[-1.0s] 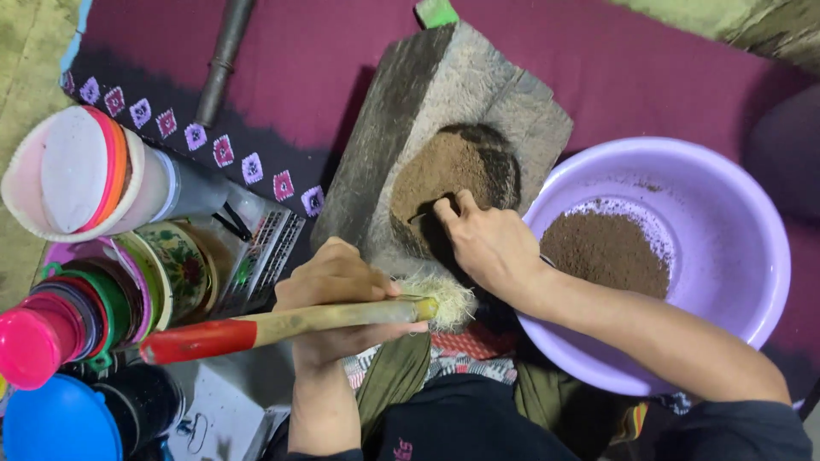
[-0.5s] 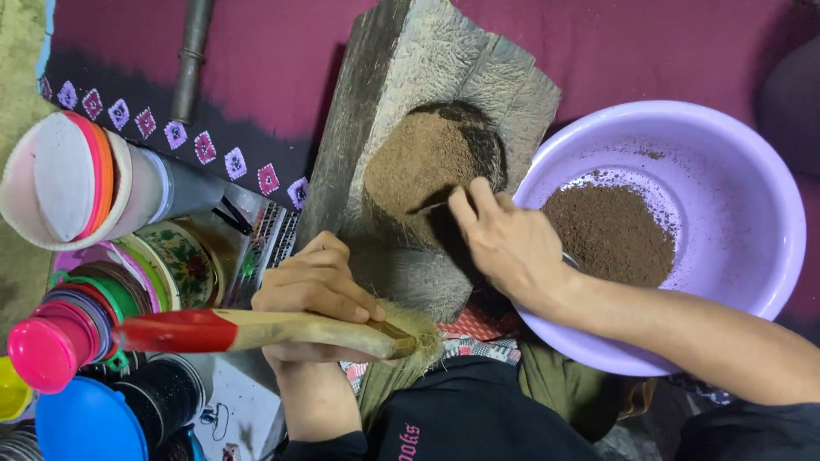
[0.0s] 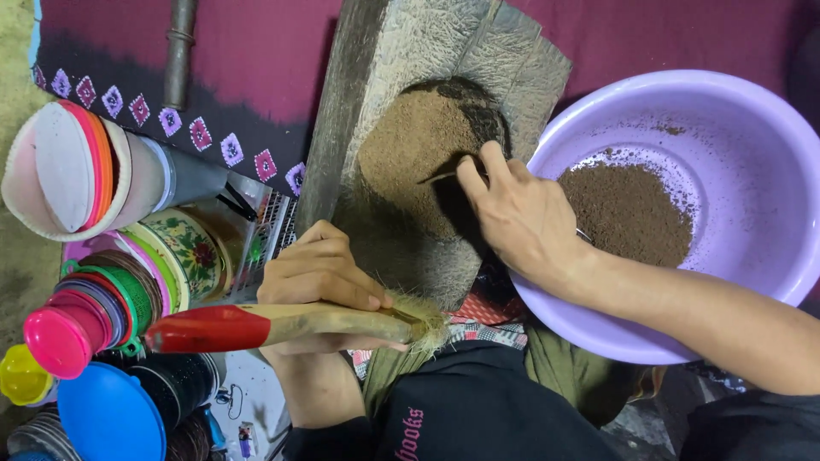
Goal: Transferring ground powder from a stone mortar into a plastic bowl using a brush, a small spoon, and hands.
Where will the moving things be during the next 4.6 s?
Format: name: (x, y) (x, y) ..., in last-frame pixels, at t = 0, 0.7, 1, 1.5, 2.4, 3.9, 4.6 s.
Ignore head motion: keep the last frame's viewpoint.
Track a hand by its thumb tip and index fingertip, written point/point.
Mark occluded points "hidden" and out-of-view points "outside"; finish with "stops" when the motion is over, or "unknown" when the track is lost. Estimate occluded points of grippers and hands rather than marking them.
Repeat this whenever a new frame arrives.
paintbrush with red-tipped wooden handle: (297, 323) (314, 312) (316, 303) (314, 295) (306, 297) (214, 251) (224, 255)
small metal spoon: (451, 170) (452, 154) (444, 180) (444, 182) (446, 146) (414, 122) (391, 172)
left hand: (390, 345)/(387, 312) (424, 322)/(390, 301) (419, 307)/(386, 291) (416, 308)/(380, 286) (413, 313)/(374, 289) (294, 256)/(250, 234) (331, 258)/(272, 237)
right hand: (488, 177)/(477, 167) (482, 167)/(473, 153) (481, 194)/(472, 178) (480, 197)/(473, 182) (477, 161)/(471, 143) (447, 136)/(444, 118) (425, 167)/(408, 154)

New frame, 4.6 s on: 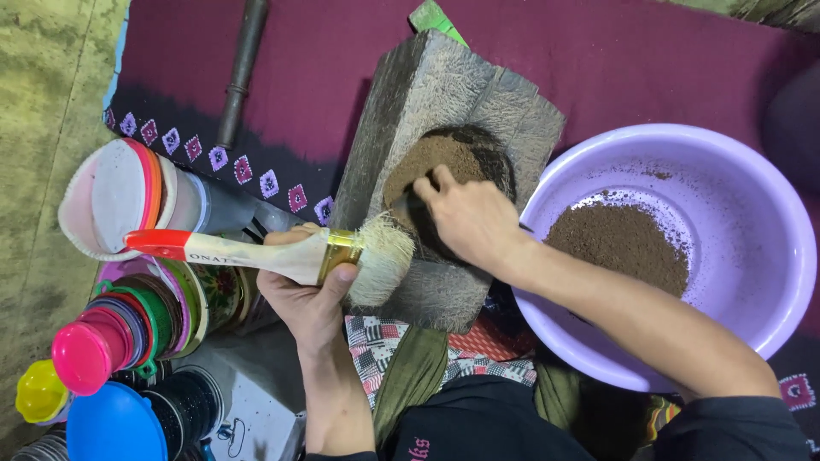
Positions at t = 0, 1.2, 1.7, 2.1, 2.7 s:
paintbrush with red-tipped wooden handle: (275, 255) (285, 262) (284, 261) (285, 259) (293, 255)
small metal spoon: (413, 199) (449, 193) (458, 191) (464, 206) (445, 204)
left hand: (361, 263)/(314, 244) (394, 287)/(336, 257) (395, 284)/(336, 252) (397, 282)/(338, 254) (393, 281)/(341, 247)
right hand: (443, 195)/(428, 184) (479, 204)/(475, 191) (490, 196)/(485, 183) (480, 217)/(480, 212) (467, 234)/(475, 232)

